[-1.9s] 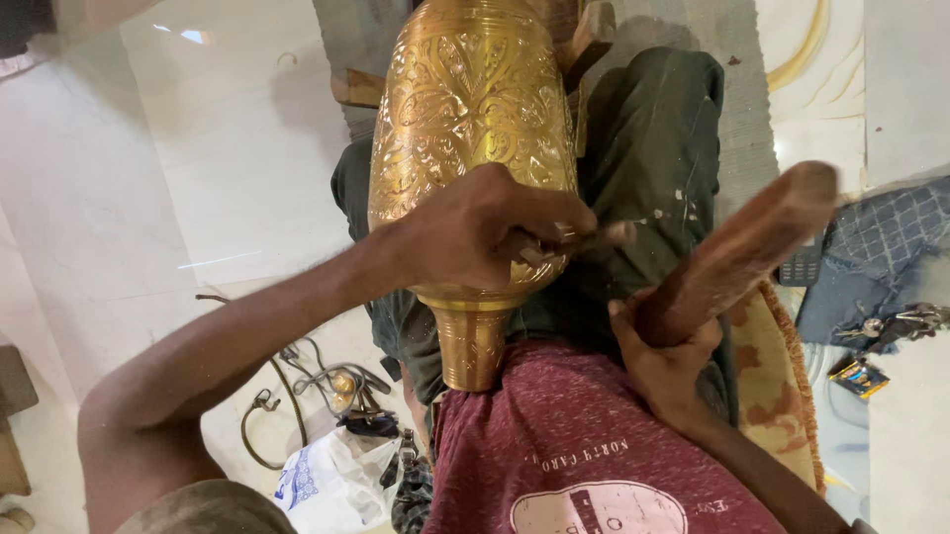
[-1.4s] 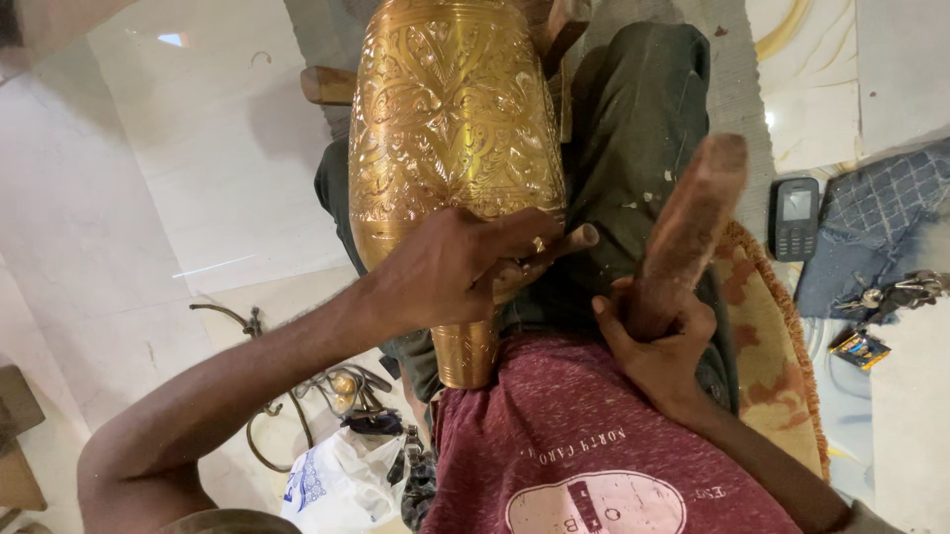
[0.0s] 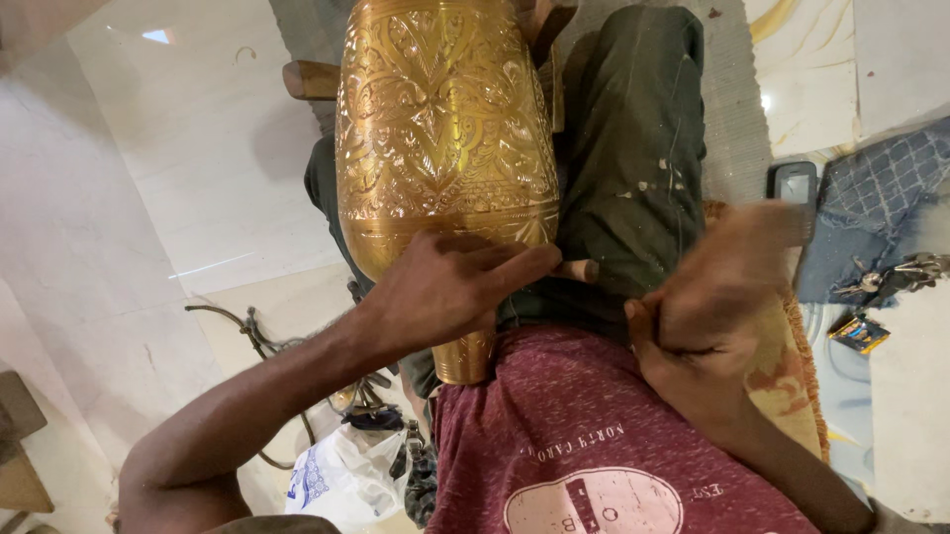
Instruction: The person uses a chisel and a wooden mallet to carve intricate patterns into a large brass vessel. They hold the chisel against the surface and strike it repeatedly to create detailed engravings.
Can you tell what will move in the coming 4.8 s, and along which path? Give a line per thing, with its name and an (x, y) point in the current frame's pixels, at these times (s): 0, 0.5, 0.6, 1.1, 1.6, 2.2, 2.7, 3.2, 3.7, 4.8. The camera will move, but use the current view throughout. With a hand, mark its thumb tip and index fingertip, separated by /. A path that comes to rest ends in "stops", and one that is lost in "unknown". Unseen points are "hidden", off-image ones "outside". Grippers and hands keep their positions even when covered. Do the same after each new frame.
wooden mallet: (724, 276) (605, 261) (815, 289) (603, 253) (648, 251) (611, 259) (813, 285) (616, 247) (612, 257) (721, 231)
right hand: (645, 305)/(658, 300) (633, 324)/(647, 301) (650, 306)/(681, 290) (637, 328)/(646, 306) (640, 306)/(663, 281) (635, 321)/(651, 294) (649, 305)/(687, 284) (635, 329)/(661, 292) (648, 324)/(659, 284) (661, 296)/(675, 291)

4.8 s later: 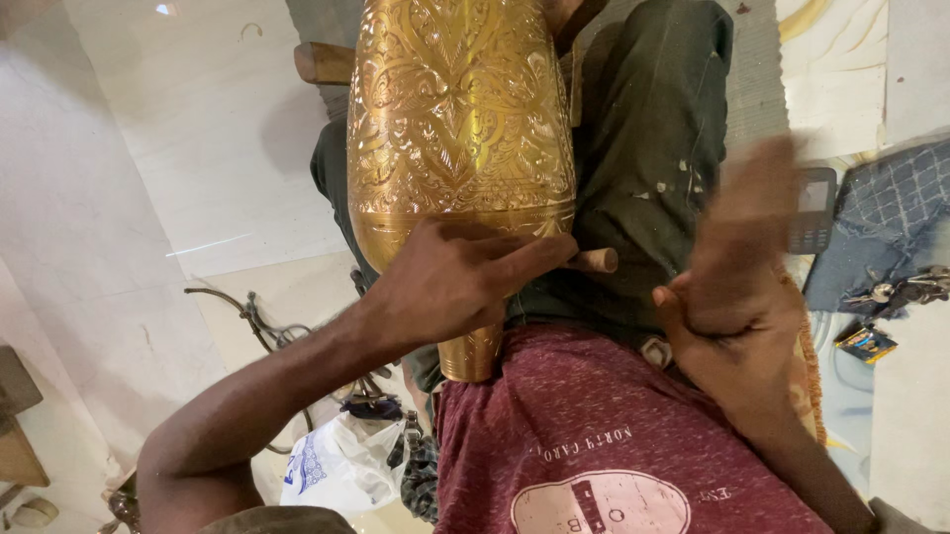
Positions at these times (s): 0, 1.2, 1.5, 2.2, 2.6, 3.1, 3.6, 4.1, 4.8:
wooden mallet: (739, 237) (690, 227) (629, 220) (735, 215) (689, 206) (698, 219) (642, 235) (820, 236) (700, 245)
left hand: (513, 259)/(567, 238) (497, 265)/(561, 234) (495, 261)/(559, 233) (532, 266)/(571, 234) (507, 255)/(567, 229) (528, 254)/(568, 239) (520, 253)/(564, 242) (533, 259)/(567, 240) (522, 240)/(572, 242)
right hand: (673, 300)/(688, 296) (664, 284)/(686, 263) (672, 318)/(682, 285) (663, 294)/(679, 286) (652, 302)/(669, 256) (656, 281)/(695, 300) (647, 305)/(663, 282) (650, 290)/(667, 283) (650, 297)/(667, 299)

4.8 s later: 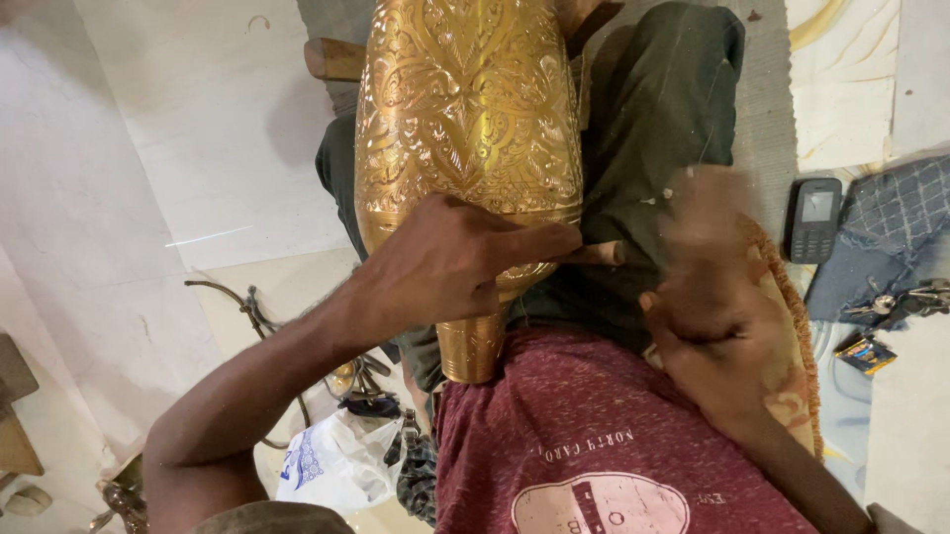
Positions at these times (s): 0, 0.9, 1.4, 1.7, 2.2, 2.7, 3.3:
wooden mallet: (705, 252) (635, 243) (638, 241) (759, 258) (699, 249) (734, 255) (717, 230)
left hand: (528, 243)/(579, 246) (526, 254)/(577, 246) (545, 281)/(576, 249) (543, 270)/(570, 245) (546, 265)/(575, 246) (549, 279)/(573, 239) (556, 272)/(569, 246)
right hand: (653, 303)/(670, 305) (640, 323)/(661, 301) (645, 325)/(659, 297) (648, 301)/(661, 297) (637, 304)/(657, 291) (641, 289)/(654, 286) (650, 288)/(670, 278)

